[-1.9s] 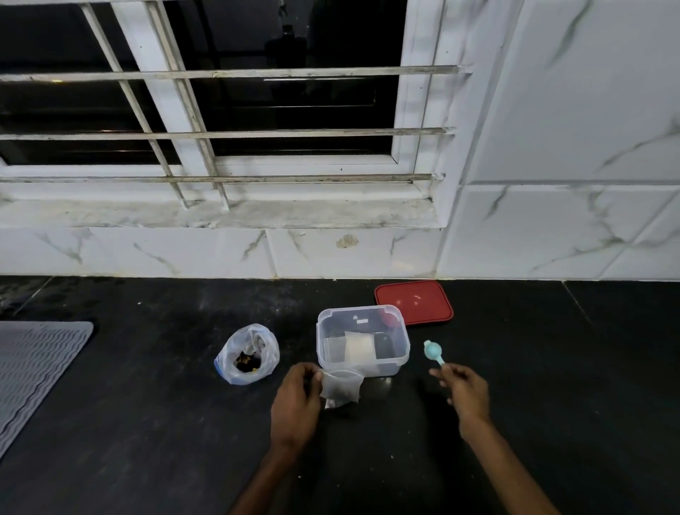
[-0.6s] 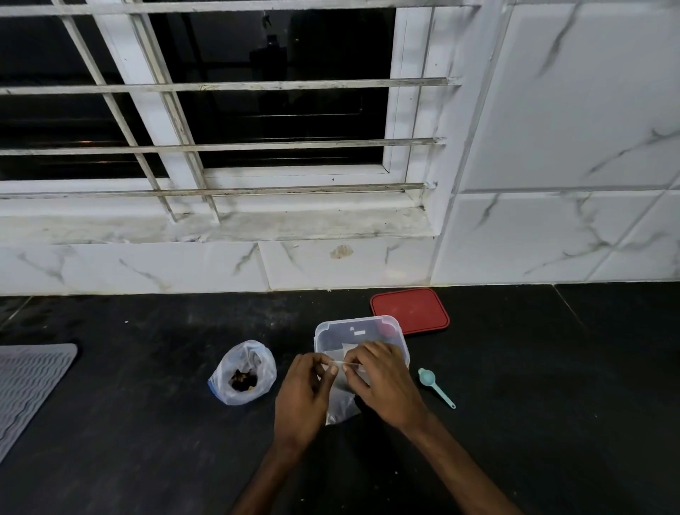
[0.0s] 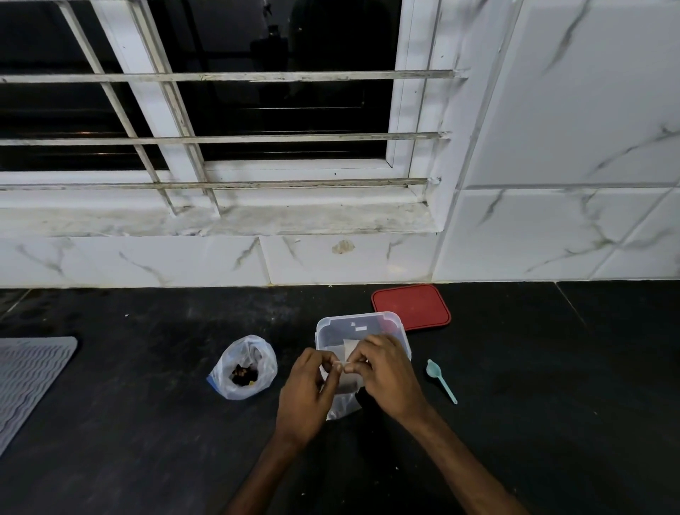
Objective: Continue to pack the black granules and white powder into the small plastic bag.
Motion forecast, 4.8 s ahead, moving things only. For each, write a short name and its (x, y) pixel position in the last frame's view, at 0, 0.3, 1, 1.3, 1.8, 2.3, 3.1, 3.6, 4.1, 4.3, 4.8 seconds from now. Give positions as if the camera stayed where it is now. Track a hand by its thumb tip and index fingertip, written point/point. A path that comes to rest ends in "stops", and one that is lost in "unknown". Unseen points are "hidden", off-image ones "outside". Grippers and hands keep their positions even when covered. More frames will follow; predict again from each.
small clear zip bag: (344, 392) (342, 386) (343, 397) (340, 409) (341, 407) (333, 407) stops
small clear zip bag: hidden hidden hidden hidden hidden (352, 356) (342, 346) (336, 371) (329, 388) (320, 410) (303, 422)
left hand: (339, 365)/(339, 370) (330, 361)/(330, 367) (345, 379)/(339, 379) (343, 391)/(337, 396) (327, 397)/(326, 391) (307, 379)/(303, 366) (345, 341)/(336, 359) (332, 360)/(317, 383) (314, 381)/(308, 409) (309, 394)/(306, 426) (300, 425)/(288, 458)
right hand: (348, 360)/(349, 368) (350, 362)/(354, 364) (346, 375)/(345, 375) (345, 397)/(346, 394) (352, 385)/(351, 384) (363, 365)/(361, 356) (343, 342)/(348, 342) (340, 356)/(343, 354) (330, 384)/(326, 367) (321, 421)/(323, 404) (310, 441)/(296, 420)

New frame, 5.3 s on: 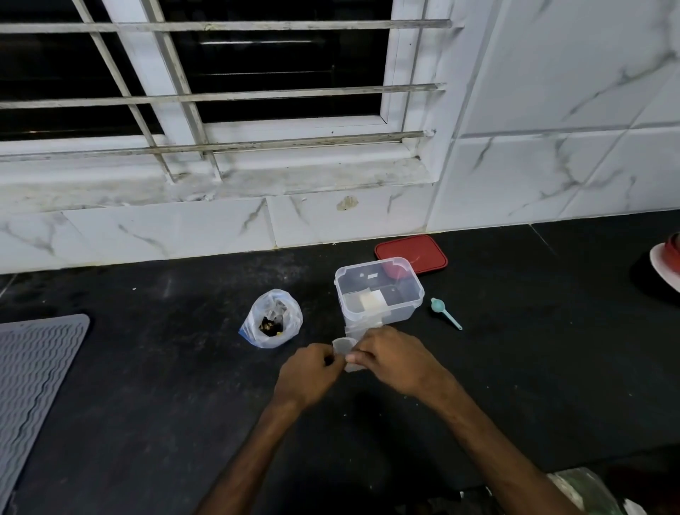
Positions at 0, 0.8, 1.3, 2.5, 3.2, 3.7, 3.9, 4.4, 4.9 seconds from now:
light blue measuring scoop: (444, 312) (444, 312) (444, 312) (444, 312) (449, 298) (306, 315) (289, 320) (280, 316) (282, 318)
small clear zip bag: (348, 354) (356, 355) (364, 349) (372, 353) stops
left hand: (345, 354)/(337, 376) (382, 386)/(351, 330) (383, 346)/(370, 331) (381, 375)/(355, 350) (335, 355)/(318, 337) (269, 334)/(241, 317) (268, 322)/(244, 303) (251, 320)/(250, 321) (266, 317)/(267, 317)
right hand: (346, 358)/(351, 358) (369, 348)/(365, 336) (366, 350)/(358, 333) (386, 322)/(377, 320) (452, 308)/(460, 310) (318, 311)/(319, 306) (296, 318)/(300, 314) (285, 313)/(287, 314) (284, 317)/(289, 317)

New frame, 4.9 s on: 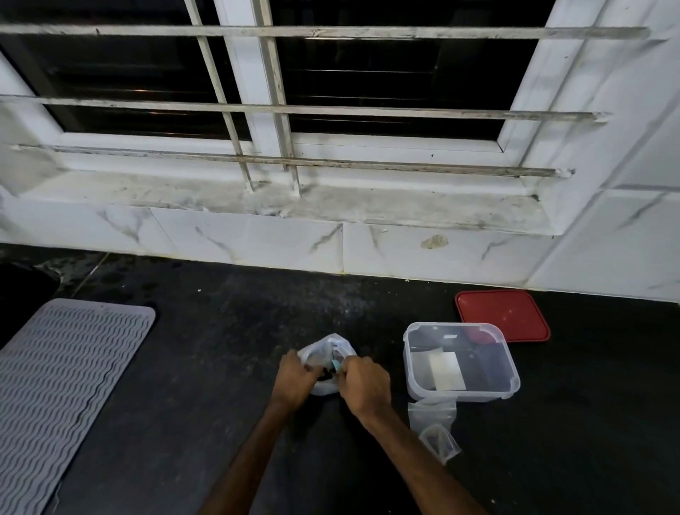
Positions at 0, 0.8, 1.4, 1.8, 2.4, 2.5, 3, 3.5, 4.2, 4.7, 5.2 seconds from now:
light blue measuring scoop: (336, 364) (331, 372) (327, 377) (335, 379) (329, 383) (330, 381) (377, 383) (456, 444) (448, 438) (459, 425) (323, 396)
open plastic bag of black granules: (326, 363) (321, 368) (321, 370) (325, 373) (325, 375) (323, 382) (322, 390) (322, 390) (322, 390) (322, 390) (310, 385)
left hand: (319, 362)/(321, 361) (297, 358)/(302, 357) (298, 361)/(299, 357) (306, 362)/(307, 358) (305, 363)/(304, 353) (303, 365)/(300, 351) (321, 358)/(297, 334) (454, 475)/(420, 422) (441, 459)/(427, 429) (405, 432)/(386, 403) (301, 389)/(283, 397)
right hand: (338, 367)/(344, 367) (333, 372)/(339, 375) (329, 389)/(342, 391) (339, 378)/(349, 371) (336, 386)/(344, 393) (338, 386)/(346, 396) (391, 381)/(391, 392) (469, 443)/(473, 452) (457, 446)/(451, 435) (473, 429)/(472, 433) (328, 388)/(329, 386)

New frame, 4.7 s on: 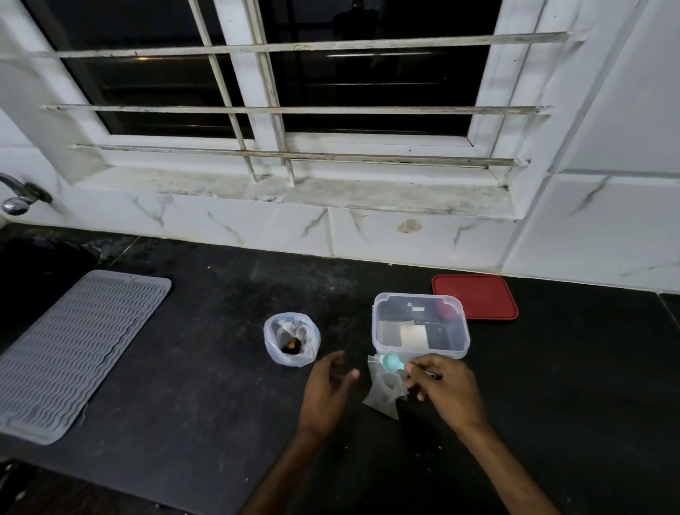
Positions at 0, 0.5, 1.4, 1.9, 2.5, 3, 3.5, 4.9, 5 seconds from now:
light blue measuring scoop: (396, 364) (292, 342) (294, 344) (300, 348) (296, 347) (317, 334) (400, 376) (302, 338) (294, 338)
left hand: (356, 374)/(344, 352) (276, 339)/(262, 347) (276, 343)/(278, 340) (279, 346)/(287, 342) (273, 341)/(280, 342) (275, 331)/(258, 319) (387, 399)/(372, 368) (288, 335)/(263, 318) (285, 335)/(267, 317)
right hand: (409, 369)/(407, 371) (295, 336)/(298, 336) (301, 345)/(299, 357) (303, 350)/(304, 357) (305, 348)/(301, 355) (329, 335)/(323, 342) (413, 377)/(409, 385) (308, 338)/(308, 333) (300, 338)/(302, 337)

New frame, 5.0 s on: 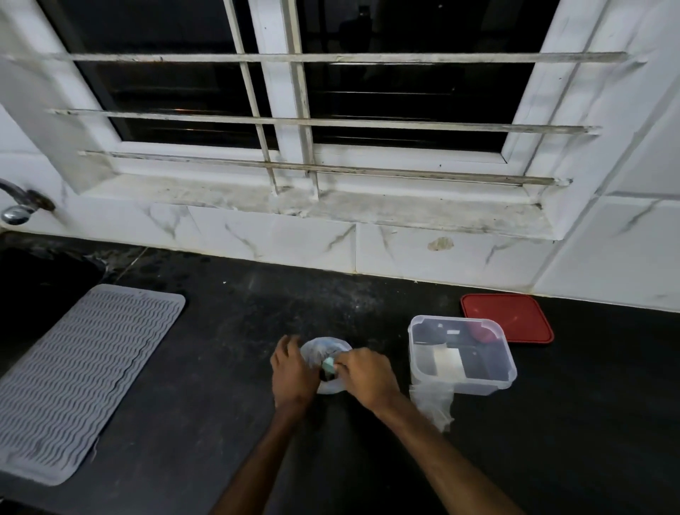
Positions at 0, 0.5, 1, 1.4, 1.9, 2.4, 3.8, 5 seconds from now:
light blue measuring scoop: (330, 364) (324, 348) (324, 348) (330, 348) (329, 355) (330, 355) (332, 365) (466, 425)
left hand: (318, 360)/(297, 340) (312, 361)/(313, 357) (314, 350)/(318, 359) (319, 350)/(320, 356) (313, 353)/(316, 355) (322, 350)/(320, 354) (319, 348)/(317, 341) (424, 435)/(420, 409)
right hand: (337, 365)/(338, 363) (344, 361)/(344, 356) (340, 356)/(338, 359) (342, 357)/(341, 363) (341, 361)/(338, 364) (342, 361)/(339, 365) (344, 372)/(343, 380) (453, 412)/(453, 423)

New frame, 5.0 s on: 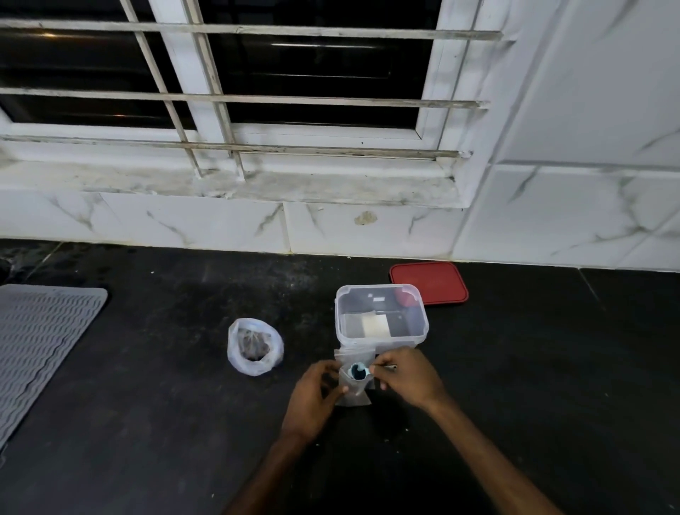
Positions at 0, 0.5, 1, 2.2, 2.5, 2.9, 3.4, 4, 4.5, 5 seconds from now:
light blue measuring scoop: (363, 372) (366, 378) (454, 355) (449, 350) stops
small clear zip bag: (355, 387) (353, 392) (372, 369) (349, 328) (352, 323) (351, 323) (349, 326) stops
left hand: (346, 393)/(342, 370) (343, 386)/(343, 384) (359, 361)/(358, 358) (329, 312)/(331, 313) (333, 311)/(334, 310) (341, 313)/(343, 314) (341, 315)/(343, 313) (337, 310)/(336, 313) stops
right hand: (370, 368)/(370, 378) (367, 377)/(360, 371) (453, 359)/(453, 358) (371, 317)/(371, 318) (374, 313)/(374, 314) (353, 315)/(351, 311) (349, 313)/(349, 311) (344, 316)/(344, 313) (356, 311)/(354, 316) (358, 314)/(358, 317)

